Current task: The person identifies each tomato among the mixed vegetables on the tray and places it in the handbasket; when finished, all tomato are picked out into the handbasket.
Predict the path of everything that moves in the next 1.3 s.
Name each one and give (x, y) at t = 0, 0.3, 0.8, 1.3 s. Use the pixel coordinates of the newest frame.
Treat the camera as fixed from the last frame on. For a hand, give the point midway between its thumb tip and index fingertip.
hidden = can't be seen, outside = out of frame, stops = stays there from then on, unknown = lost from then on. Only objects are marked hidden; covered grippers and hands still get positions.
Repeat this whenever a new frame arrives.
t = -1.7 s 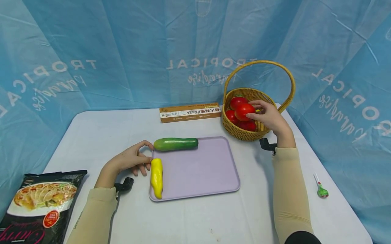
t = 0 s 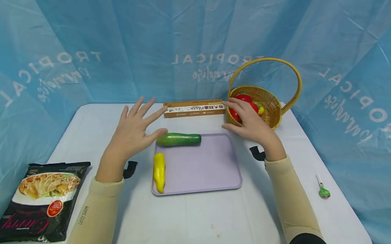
left hand: (161, 121) (175, 127) (176, 129) unknown
right hand: (219, 116) (200, 131) (199, 131) unknown

